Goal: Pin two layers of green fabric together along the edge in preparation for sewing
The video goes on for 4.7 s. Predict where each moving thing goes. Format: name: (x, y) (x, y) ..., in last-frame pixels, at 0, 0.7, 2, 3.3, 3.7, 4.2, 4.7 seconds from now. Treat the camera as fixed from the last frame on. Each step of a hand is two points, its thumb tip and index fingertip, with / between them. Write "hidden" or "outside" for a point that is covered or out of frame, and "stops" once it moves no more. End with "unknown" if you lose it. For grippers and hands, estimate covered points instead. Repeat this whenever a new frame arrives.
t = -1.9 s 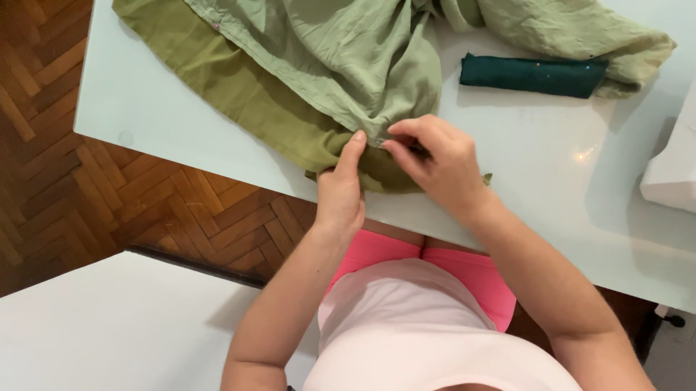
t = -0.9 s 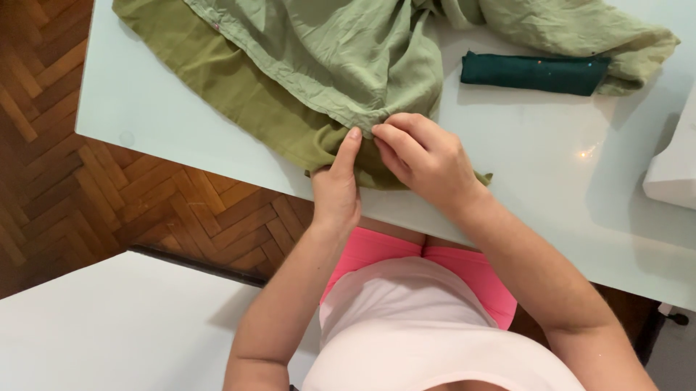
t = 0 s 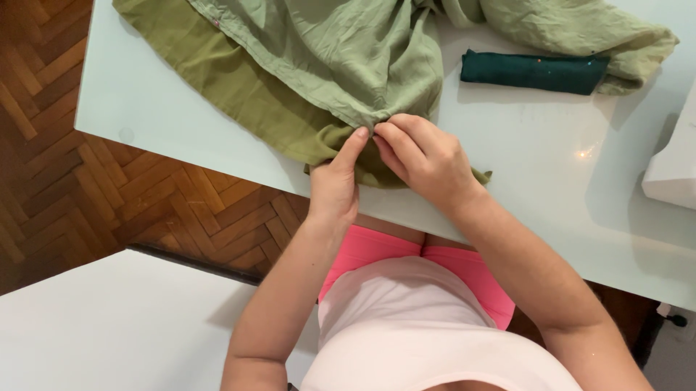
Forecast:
light green shirt: (364, 49) (366, 52) (361, 50) (413, 18) (528, 17) (366, 23) (353, 29)
olive green fabric: (252, 92) (254, 93) (252, 96) (335, 61) (318, 44) (279, 73) (283, 102)
left hand: (368, 127)/(352, 116) (373, 131)/(344, 117) (351, 124)/(347, 117) (269, 9)/outside outside (187, 58)/(200, 33) (257, 100)/(248, 69)
right hand: (382, 134)/(381, 128) (402, 135)/(398, 140) (383, 137)/(383, 136) (416, 87)/(413, 88) (429, 94)/(432, 88) (419, 95)/(417, 90) (427, 75)/(425, 78)

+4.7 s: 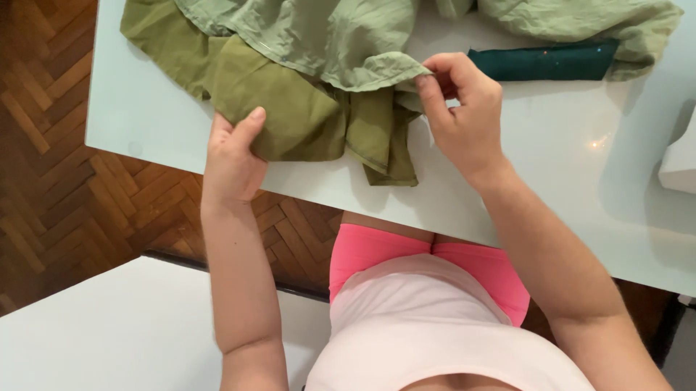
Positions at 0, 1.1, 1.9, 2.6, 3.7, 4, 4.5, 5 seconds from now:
light green shirt: (348, 33) (338, 30) (339, 32) (340, 34) (320, 26) (328, 13) (334, 61) (333, 65)
olive green fabric: (283, 109) (291, 113) (303, 119) (291, 123) (275, 103) (278, 92) (303, 146) (285, 154)
left hand: (256, 109)/(246, 78) (307, 137)/(326, 118) (374, 152)/(393, 136) (366, 111)/(398, 91) (212, 60)/(231, 44) (201, 41)/(226, 24) (259, 108)/(279, 98) (300, 171)/(321, 133)
right hand: (426, 75)/(424, 78) (413, 44)/(432, 82) (426, 68)/(401, 60) (431, 93)/(434, 81) (386, 101)/(384, 91) (451, 43)/(458, 30) (419, 148)/(421, 137) (384, 150)/(390, 126)

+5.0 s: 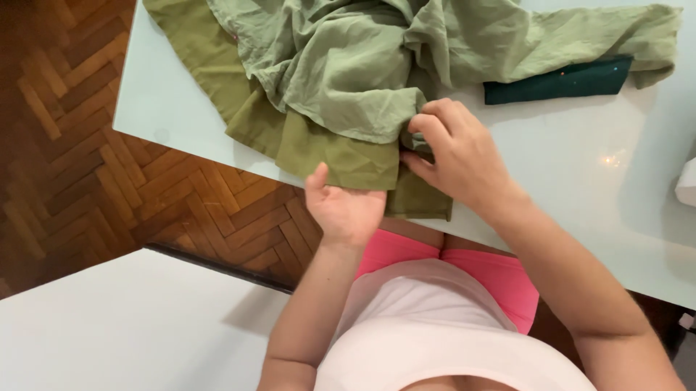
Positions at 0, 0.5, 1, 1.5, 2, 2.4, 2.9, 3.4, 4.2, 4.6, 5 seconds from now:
light green shirt: (364, 63) (372, 64) (376, 64) (382, 63) (386, 61) (384, 59) (382, 60) (391, 55) (393, 54) (399, 29) (423, 34)
olive green fabric: (310, 147) (300, 141) (308, 147) (321, 155) (332, 157) (328, 155) (334, 159) (349, 155) (347, 144) (381, 112) (363, 103)
left hand: (324, 164)/(345, 129) (368, 163)/(375, 133) (389, 180)/(379, 159) (437, 203)/(437, 183) (490, 199)/(469, 169) (467, 192)/(453, 164) (468, 213)/(470, 191) (441, 174)/(442, 139) (262, 97)/(306, 57) (275, 63)/(301, 42) (226, 45)/(251, 17)
right hand: (406, 149)/(415, 125) (427, 143)/(427, 126) (447, 137)/(450, 133) (485, 133)/(486, 134) (492, 139)/(492, 140) (485, 148)/(483, 144) (477, 173)/(482, 146) (508, 120)/(526, 111) (555, 139)/(532, 123) (548, 130)/(552, 118) (571, 125)/(575, 123)

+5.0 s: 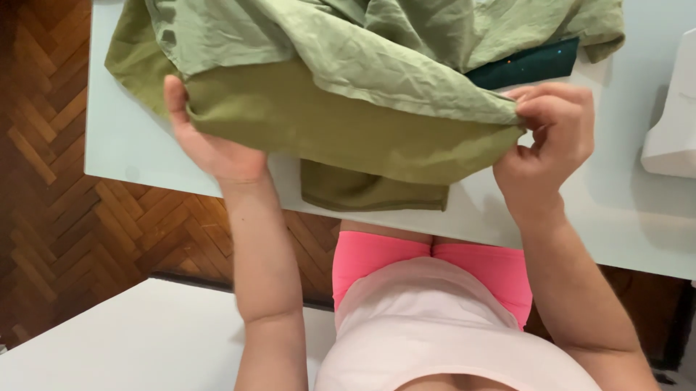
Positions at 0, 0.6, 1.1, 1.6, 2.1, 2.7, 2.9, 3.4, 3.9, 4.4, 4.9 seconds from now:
light green shirt: (353, 49) (324, 65) (319, 73) (322, 78) (311, 80) (308, 84) (310, 84) (314, 83) (315, 82) (323, 81) (329, 79)
olive green fabric: (310, 122) (256, 132) (256, 141) (250, 149) (250, 149) (252, 156) (256, 155) stops
left hand: (170, 84)/(185, 55) (126, 95)/(142, 57) (123, 132)/(165, 93) (297, 183)/(281, 167) (389, 208)/(397, 195) (361, 159)/(354, 145) (370, 164)/(350, 148) (374, 177)/(350, 157) (364, 172)/(359, 158) (378, 160)/(375, 158) (374, 169)/(368, 159)
right hand: (517, 116)/(517, 115) (400, 142)/(388, 140) (402, 139)/(399, 133) (401, 151)/(407, 132) (370, 133)/(364, 137) (390, 145)/(383, 141) (390, 160)/(386, 147) (405, 149)/(400, 142) (400, 164)/(399, 157) (398, 185)/(393, 173) (543, 88)/(535, 85)

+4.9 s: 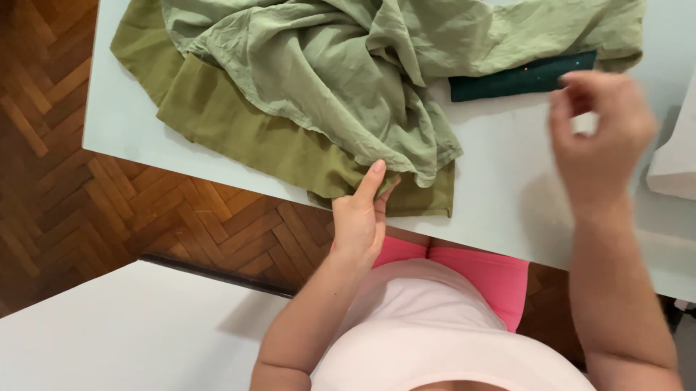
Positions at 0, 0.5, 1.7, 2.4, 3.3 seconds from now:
light green shirt: (343, 71) (338, 76) (331, 78) stops
olive green fabric: (264, 141) (258, 141) (249, 145) stops
sewing pin: hidden (543, 77) (386, 172) (388, 167) (385, 181)
left hand: (382, 166)/(375, 155) (377, 166)/(375, 157) (384, 166)/(361, 146) (371, 168)/(368, 161) (361, 163)/(377, 159)
right hand: (560, 97)/(552, 94) (553, 72)/(550, 71) (392, 171)/(392, 171) (396, 168)/(390, 166) (388, 183)/(391, 177)

